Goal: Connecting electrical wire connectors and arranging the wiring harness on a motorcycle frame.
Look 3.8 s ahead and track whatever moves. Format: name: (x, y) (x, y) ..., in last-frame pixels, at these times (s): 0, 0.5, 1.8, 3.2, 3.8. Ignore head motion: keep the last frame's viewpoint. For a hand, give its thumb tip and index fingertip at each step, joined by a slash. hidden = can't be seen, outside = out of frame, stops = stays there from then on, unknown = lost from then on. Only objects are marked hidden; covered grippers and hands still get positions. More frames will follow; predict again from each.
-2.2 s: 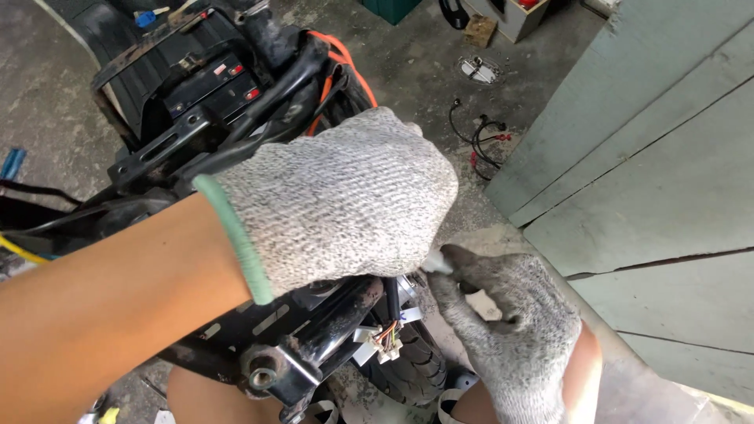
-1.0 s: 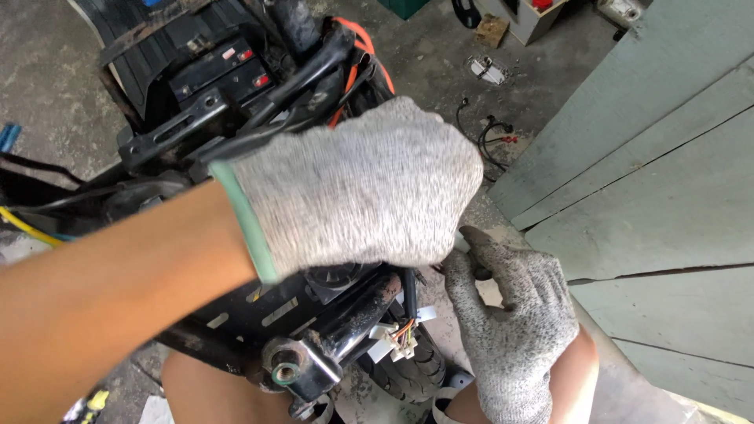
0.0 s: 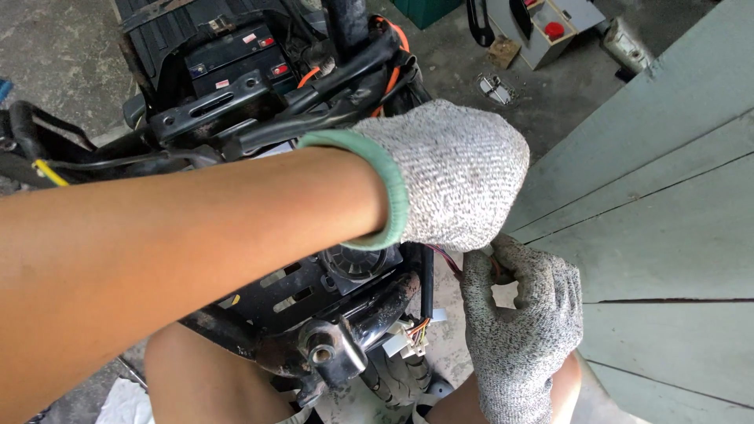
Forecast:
coloured wire bundle with white connectors: (477, 252) (479, 250) (462, 250) (458, 256) (452, 273)
left hand: (475, 207)/(458, 199) (470, 207)/(461, 195) (478, 218)/(460, 224) (405, 291)/(415, 282) (436, 272)/(456, 253)
right hand: (474, 250)/(493, 240) (476, 245)/(494, 240) (459, 276)/(479, 252) (523, 289)/(455, 206) (519, 287)/(463, 224)

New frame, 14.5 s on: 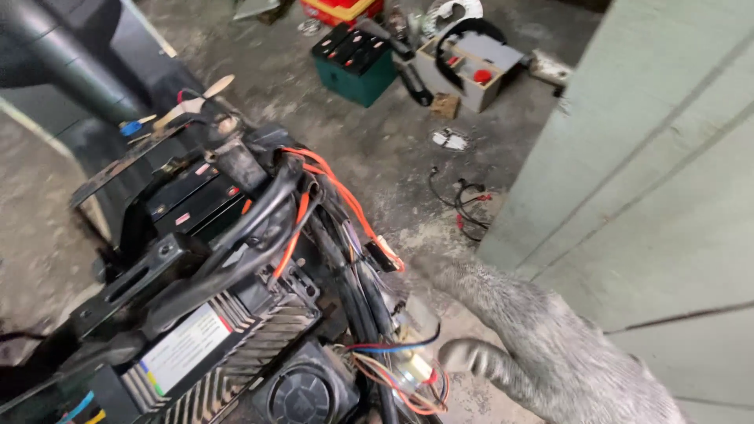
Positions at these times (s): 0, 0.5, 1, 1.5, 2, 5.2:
coloured wire bundle with white connectors: (411, 353) (389, 364) (399, 393) (366, 351) stops
right hand: (444, 346)/(414, 279) (398, 322)/(385, 339) (447, 400)/(419, 345) (448, 419)/(452, 398) (328, 312)/(329, 283) outside

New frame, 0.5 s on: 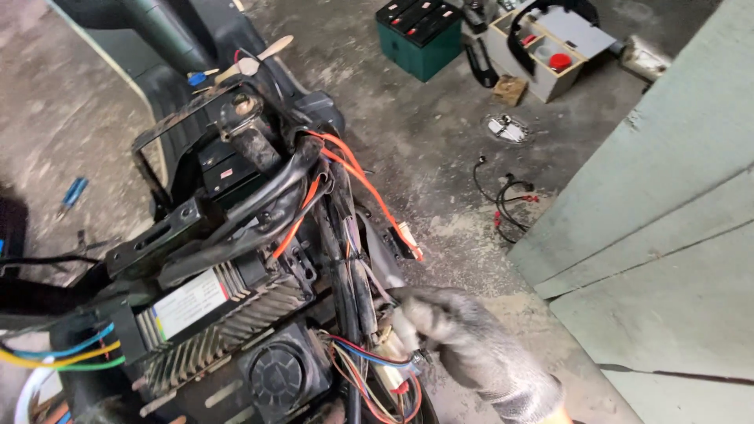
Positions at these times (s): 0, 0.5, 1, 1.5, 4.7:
coloured wire bundle with white connectors: (395, 351) (392, 391) (369, 336) stops
right hand: (410, 312)/(396, 323) (440, 416)/(424, 345) outside/(451, 405) (323, 299)/(331, 266) outside

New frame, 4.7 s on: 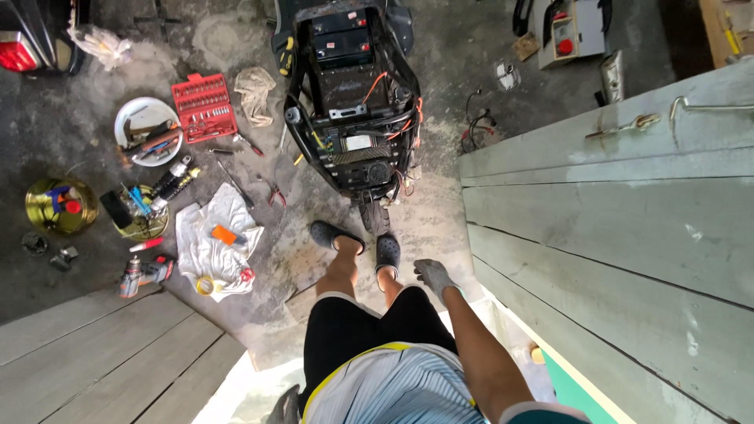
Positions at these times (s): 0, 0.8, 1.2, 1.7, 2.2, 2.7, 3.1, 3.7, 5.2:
black cable with tagged white plugs: hidden hidden (406, 211) (404, 204) (397, 209) (399, 209) (401, 211) (400, 213) (401, 183)
left hand: (294, 382)/(296, 375) (414, 233)/(396, 208) (411, 216)/(404, 209) (408, 205)/(405, 203) (391, 203)/(396, 202) (394, 205)/(398, 206) (395, 209)/(396, 204) (393, 208)/(399, 206) (424, 187)/(414, 178)
right hand: (416, 258)/(413, 260) (406, 198)/(418, 184) (408, 201)/(413, 193) (412, 189)/(415, 192) (426, 178)/(428, 169) (412, 187)/(415, 177) (408, 195)/(409, 184) (414, 184)/(412, 182) (435, 172)/(423, 172)

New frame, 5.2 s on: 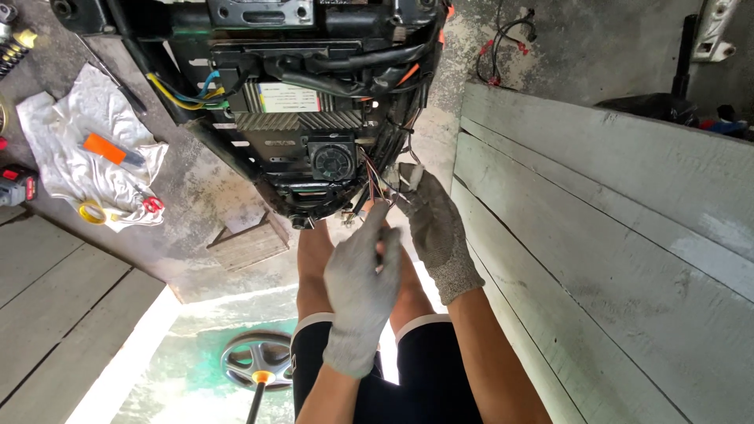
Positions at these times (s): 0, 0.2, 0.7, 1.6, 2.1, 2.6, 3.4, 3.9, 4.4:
coloured wire bundle with white connectors: (395, 188) (399, 186) (398, 179) (391, 177) (397, 176) (399, 175) (400, 170) (399, 183) (399, 183)
left hand: (392, 229)/(379, 205) (432, 203)/(412, 179) (416, 186)/(401, 184) (416, 186)/(403, 174) (404, 189)/(394, 186) (404, 188)/(386, 162) (426, 188)/(399, 188) (380, 184)/(375, 186) (342, 188)/(353, 161)
right hand: (422, 185)/(405, 169) (441, 186)/(421, 166) (421, 190)/(427, 150) (425, 179)/(400, 160) (419, 185)/(398, 160) (417, 189)/(404, 159) (421, 202)/(405, 164) (447, 166)/(449, 154) (427, 189)/(428, 173)

